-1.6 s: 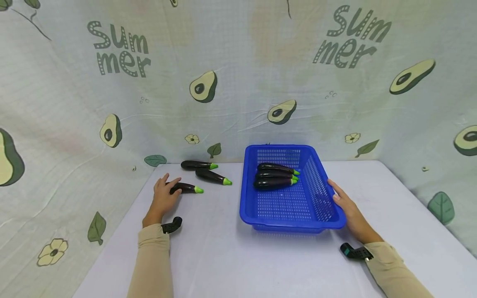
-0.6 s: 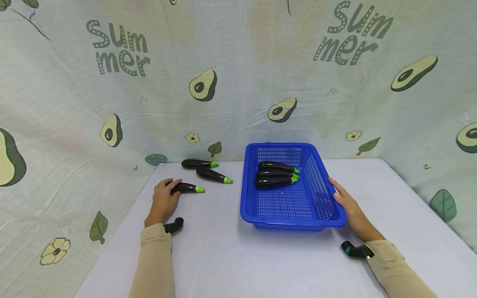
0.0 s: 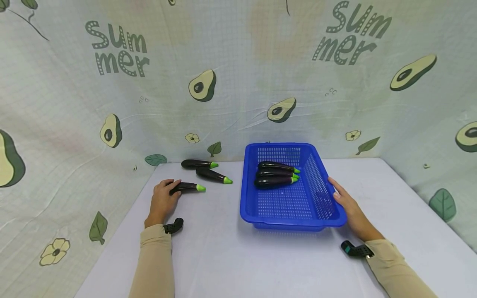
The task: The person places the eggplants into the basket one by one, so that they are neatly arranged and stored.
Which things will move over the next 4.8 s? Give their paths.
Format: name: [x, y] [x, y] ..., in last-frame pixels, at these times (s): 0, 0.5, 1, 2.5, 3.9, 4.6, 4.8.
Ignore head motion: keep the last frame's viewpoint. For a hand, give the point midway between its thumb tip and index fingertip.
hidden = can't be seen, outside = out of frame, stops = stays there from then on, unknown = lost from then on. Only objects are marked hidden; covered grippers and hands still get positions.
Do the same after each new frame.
dark purple eggplant with green stem: [187, 187] [190, 181] [193, 177] [224, 168] [260, 172] [272, 172] [275, 172]
left hand: [178, 188] [183, 184] [188, 180] [221, 170] [253, 177] [265, 176] [268, 176]

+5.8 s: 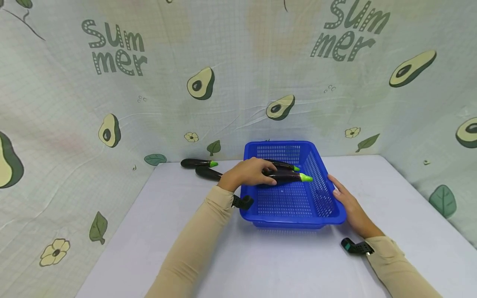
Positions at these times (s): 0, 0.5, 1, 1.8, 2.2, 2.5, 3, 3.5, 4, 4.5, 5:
dark purple eggplant with green stem: [285, 176] [285, 174] [284, 178] [282, 183] [280, 183] [280, 184] [279, 198] stops
left hand: [279, 179] [279, 178] [280, 181] [278, 184] [277, 185] [277, 185] [278, 179] [269, 165] [247, 160] [231, 163] [213, 170]

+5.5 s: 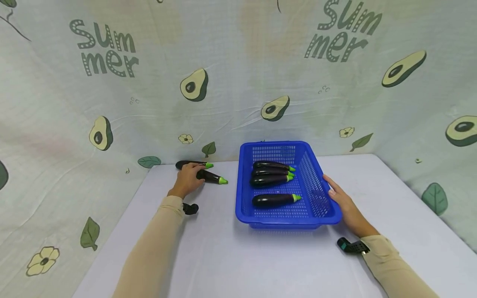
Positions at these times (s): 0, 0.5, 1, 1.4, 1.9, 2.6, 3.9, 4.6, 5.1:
dark purple eggplant with green stem: [209, 177] [209, 177] [210, 177] [210, 175] [209, 172] [207, 169] [215, 170] [221, 169] [224, 167]
left hand: [204, 175] [203, 176] [205, 176] [204, 175] [204, 174] [204, 171] [212, 173] [219, 172] [222, 169]

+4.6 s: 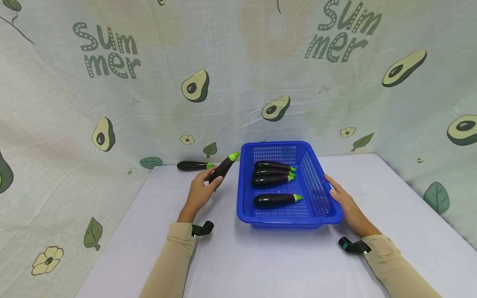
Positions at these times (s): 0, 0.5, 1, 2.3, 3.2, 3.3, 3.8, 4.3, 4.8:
dark purple eggplant with green stem: [222, 169] [225, 166] [229, 165] [247, 170] [263, 171] [265, 170] [274, 170] [278, 170] [280, 173]
left hand: [220, 172] [223, 169] [227, 168] [242, 172] [257, 173] [259, 172] [269, 172] [274, 173] [276, 175]

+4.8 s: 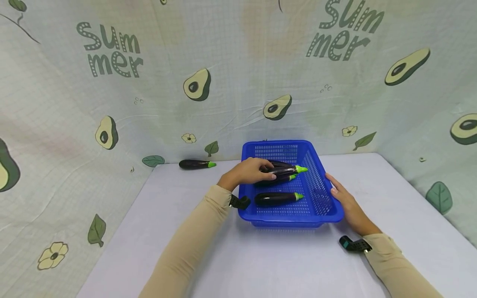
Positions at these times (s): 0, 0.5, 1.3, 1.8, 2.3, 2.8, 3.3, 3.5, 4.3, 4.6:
dark purple eggplant with green stem: [281, 171] [281, 172] [281, 172] [282, 189] stops
left hand: [277, 174] [278, 175] [278, 176] [279, 176] [271, 166] [253, 158] [234, 160] [225, 160] [205, 165] [198, 162]

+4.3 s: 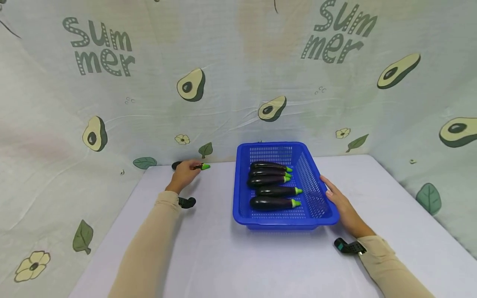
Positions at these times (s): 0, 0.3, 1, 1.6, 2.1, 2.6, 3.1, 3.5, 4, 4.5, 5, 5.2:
dark purple eggplant with green stem: [191, 166] [192, 165] [193, 165] [194, 165] [193, 166] [198, 163] [200, 162] [202, 161] [209, 163] [218, 165] [228, 166] [231, 166]
left hand: [199, 167] [192, 164] [190, 164] [189, 165] [187, 167] [193, 164] [196, 163] [197, 163] [206, 165] [215, 168] [224, 169] [226, 170]

